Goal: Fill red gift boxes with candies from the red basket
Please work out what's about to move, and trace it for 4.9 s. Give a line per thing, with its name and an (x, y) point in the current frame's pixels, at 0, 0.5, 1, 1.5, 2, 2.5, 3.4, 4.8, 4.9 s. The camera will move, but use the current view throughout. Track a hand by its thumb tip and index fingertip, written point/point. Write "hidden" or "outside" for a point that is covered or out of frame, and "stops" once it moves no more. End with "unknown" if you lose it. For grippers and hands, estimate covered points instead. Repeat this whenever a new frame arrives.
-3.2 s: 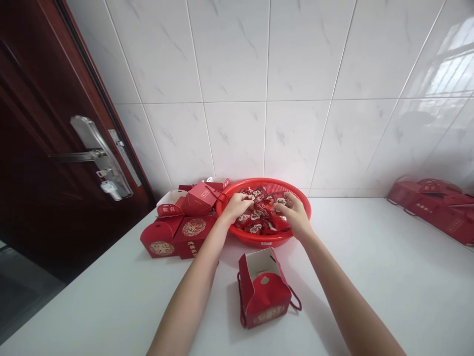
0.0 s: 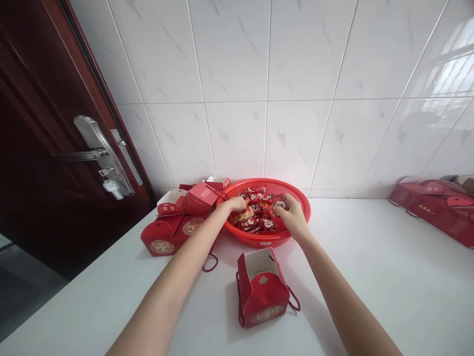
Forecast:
red and white candy packet: hidden (247, 195) (248, 192) (255, 190) (266, 200) (267, 205) (267, 207) (269, 202) (271, 204)
left hand: (252, 200)/(250, 199) (247, 192)/(245, 197) (256, 196)/(253, 193) (262, 190)/(259, 190) (275, 206)/(271, 194) (267, 195)/(269, 200) (271, 202)/(270, 200) (270, 201)/(266, 200) (271, 202)/(266, 202)
right hand: (275, 207)/(279, 206) (275, 207)/(276, 204) (275, 206)/(277, 205) (274, 203)/(280, 202) (276, 198)/(283, 200) (272, 200)/(283, 202) (273, 199)/(279, 198) (275, 196)/(276, 191) (274, 195)/(275, 192)

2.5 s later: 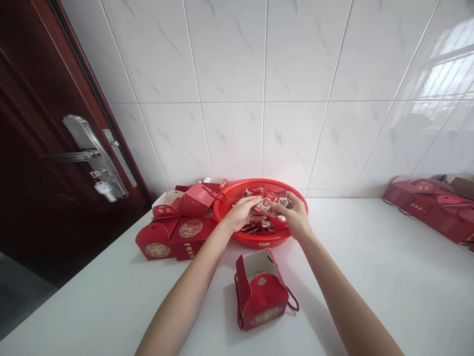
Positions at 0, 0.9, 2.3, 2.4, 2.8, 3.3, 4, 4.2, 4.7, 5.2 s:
left hand: (265, 196)/(266, 201) (269, 203)/(268, 201) (268, 202)/(264, 201) (269, 202)/(264, 203) (266, 199)/(263, 200) (250, 194)/(252, 189) (246, 210)/(241, 202) (249, 209)/(244, 201) (258, 214)/(256, 210) (279, 187)/(271, 195)
right hand: (270, 201)/(281, 202) (270, 200)/(277, 199) (273, 196)/(274, 191) (272, 196)/(272, 192) (269, 202)/(276, 199) (278, 196)/(283, 195) (278, 197)/(282, 195) (277, 199)/(282, 196) (276, 200)/(282, 197) (277, 193)/(279, 193)

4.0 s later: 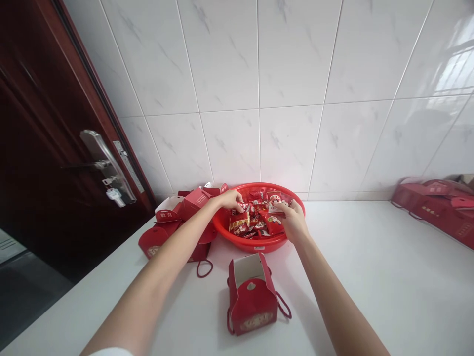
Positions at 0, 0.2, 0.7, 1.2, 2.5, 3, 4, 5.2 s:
left hand: (245, 215)/(240, 206) (246, 213)/(242, 206) (256, 218)/(254, 214) (274, 191)/(266, 199) (238, 192)/(238, 188) (249, 221)/(260, 212) (249, 219)/(258, 203) (249, 211)/(249, 207)

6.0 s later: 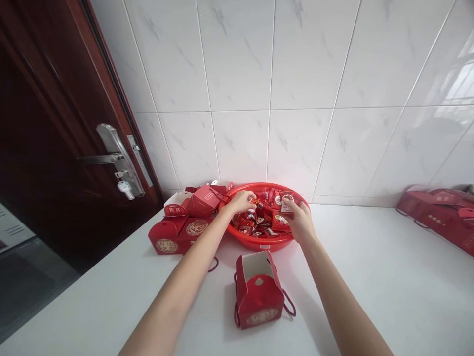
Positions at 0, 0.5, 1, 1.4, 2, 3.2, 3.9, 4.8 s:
red gift box with cord handles: (259, 292) (259, 292) (259, 292) (259, 292) (257, 293) hidden (271, 302) (275, 299)
handful of red wrapped candies: (288, 204) (286, 205) (289, 203) (288, 215) (282, 233) (272, 260) (271, 265) (279, 245)
small dark wrapped candy: hidden hidden (262, 208) (264, 221) hidden hidden hidden hidden
left hand: (255, 207)/(256, 202) (249, 225)/(250, 223) (260, 212)/(260, 201) (256, 226)/(258, 217) (245, 269)/(236, 261) unknown
right hand: (282, 198)/(286, 200) (280, 200)/(282, 201) (277, 203)/(278, 203) (273, 218)/(272, 214) (278, 245)/(273, 242) (276, 273)/(275, 273) (270, 276)/(266, 274) (283, 256)/(286, 254)

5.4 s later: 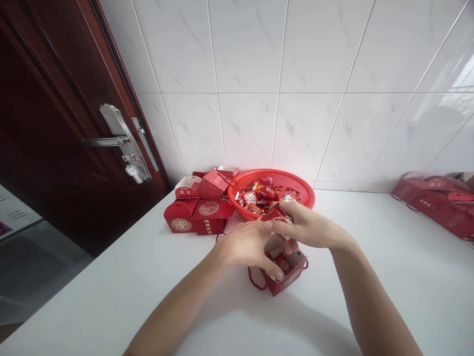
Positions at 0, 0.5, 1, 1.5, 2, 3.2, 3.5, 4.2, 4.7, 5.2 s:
red gift box with cord handles: (284, 267) (285, 268) (284, 267) (284, 266) (283, 265) (265, 262) (265, 264) (269, 267) stops
handful of red wrapped candies: (280, 220) (283, 222) (285, 216) (284, 226) (280, 262) hidden hidden hidden hidden hidden
left hand: (287, 279)/(287, 256) (284, 284)/(273, 248) unknown
right hand: (262, 230)/(282, 226) (266, 228)/(288, 227) (277, 220)/(290, 223) (282, 232)/(290, 235) (286, 232)/(283, 226) (282, 270)/(279, 270) (284, 257)/(286, 246) (295, 246)/(287, 238) (289, 259)/(283, 244) (306, 251)/(301, 243)

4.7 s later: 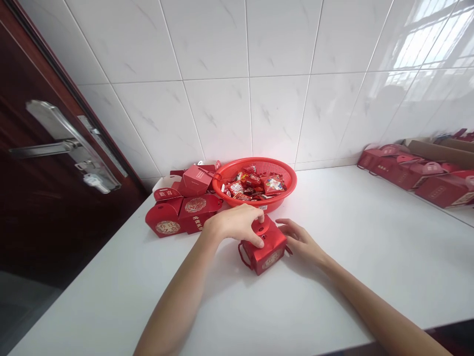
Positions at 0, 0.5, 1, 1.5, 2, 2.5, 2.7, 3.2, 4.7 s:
red gift box with cord handles: (264, 247) (265, 247) (265, 247) (266, 243) (264, 247) (279, 222) (296, 220) (293, 217) (316, 204)
left hand: (263, 247)/(259, 227) (267, 246)/(257, 229) (250, 244)/(244, 229) (242, 240)/(252, 228) (233, 233)/(229, 241) (282, 196)/(294, 190) (297, 187)/(305, 185) (301, 218)/(289, 177) (294, 265)/(293, 272)
right hand: (280, 236)/(274, 224) (294, 223)/(289, 218) (283, 231)/(279, 229) (285, 231)/(280, 228) (300, 217)/(294, 212) (277, 189)/(275, 182) (283, 184)/(281, 175) (289, 185)/(283, 176) (323, 184)/(316, 180)

